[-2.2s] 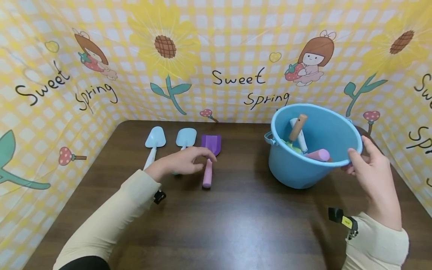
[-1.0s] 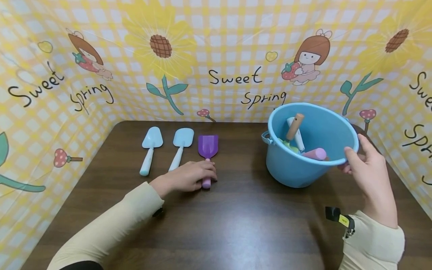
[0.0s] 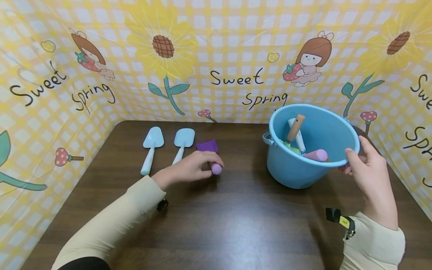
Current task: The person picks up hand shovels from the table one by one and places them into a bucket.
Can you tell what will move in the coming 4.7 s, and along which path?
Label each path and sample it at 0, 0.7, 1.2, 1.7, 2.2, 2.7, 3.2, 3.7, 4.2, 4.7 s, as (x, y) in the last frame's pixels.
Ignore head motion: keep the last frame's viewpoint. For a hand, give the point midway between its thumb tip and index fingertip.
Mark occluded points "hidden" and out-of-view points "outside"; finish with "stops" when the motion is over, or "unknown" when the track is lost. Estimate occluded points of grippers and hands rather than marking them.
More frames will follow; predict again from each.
purple shovel with pink handle: (211, 153) (210, 146) (210, 136) (208, 140) (210, 136) (213, 125) (222, 109) (242, 86) (266, 68) (301, 71)
left hand: (211, 169) (213, 149) (210, 138) (205, 130) (200, 117) (193, 103) (200, 85) (221, 58) (243, 38) (279, 38)

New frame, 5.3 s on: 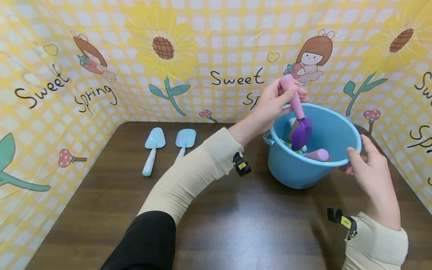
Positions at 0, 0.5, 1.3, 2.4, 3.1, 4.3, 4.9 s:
purple shovel with pink handle: (299, 116) (294, 127) (280, 131) (288, 126) stops
left hand: (291, 87) (285, 100) (272, 99) (197, 123) (168, 135) (176, 151) (180, 158)

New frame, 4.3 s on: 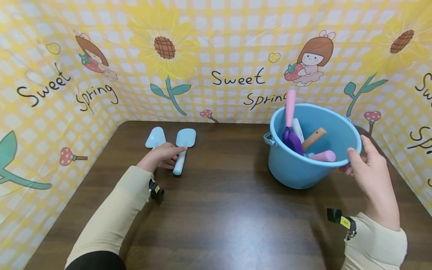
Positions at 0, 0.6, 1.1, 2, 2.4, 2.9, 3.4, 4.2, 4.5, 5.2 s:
light blue square-bladed shovel: (183, 150) (185, 150) (185, 151) (190, 152) (196, 148) (199, 137) (213, 119) (252, 104) (269, 105) (288, 123)
left hand: (176, 150) (180, 157) (181, 156) (186, 157) (191, 152) (194, 141) (206, 126) (243, 110) (257, 111) (278, 121)

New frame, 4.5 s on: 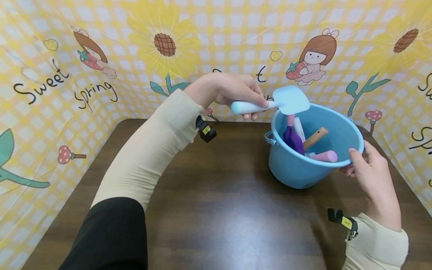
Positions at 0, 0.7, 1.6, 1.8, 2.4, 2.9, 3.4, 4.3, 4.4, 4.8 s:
light blue square-bladed shovel: (271, 104) (290, 122) (290, 138) (289, 135) (290, 132) stops
left hand: (259, 110) (280, 121) (280, 133) (281, 124) (275, 115) (276, 111) (267, 99) (188, 94) (180, 96) (156, 113)

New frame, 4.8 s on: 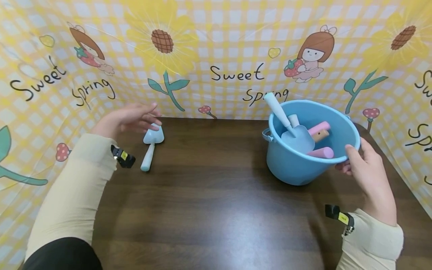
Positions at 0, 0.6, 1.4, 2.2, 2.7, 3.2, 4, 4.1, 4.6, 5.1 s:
light blue pointed trowel: (151, 146) (151, 146) (151, 146) (154, 144) (157, 143) (167, 141) (175, 131) (176, 129) (183, 108) (198, 92)
left hand: (154, 111) (137, 137) (145, 148) (151, 150) (157, 147) (162, 146) (170, 137) (171, 136) (177, 117) (193, 101)

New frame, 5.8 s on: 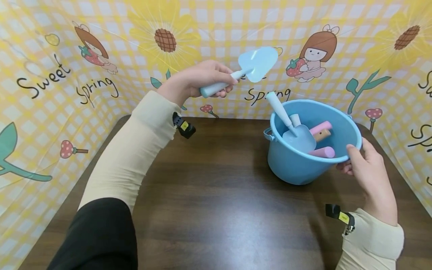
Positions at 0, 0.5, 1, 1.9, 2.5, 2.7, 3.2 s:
light blue pointed trowel: (240, 73) (276, 85) (297, 102) (296, 130) (293, 130) (289, 131) (289, 127)
left hand: (232, 84) (259, 95) (276, 110) (285, 125) (285, 123) (279, 122) (273, 103)

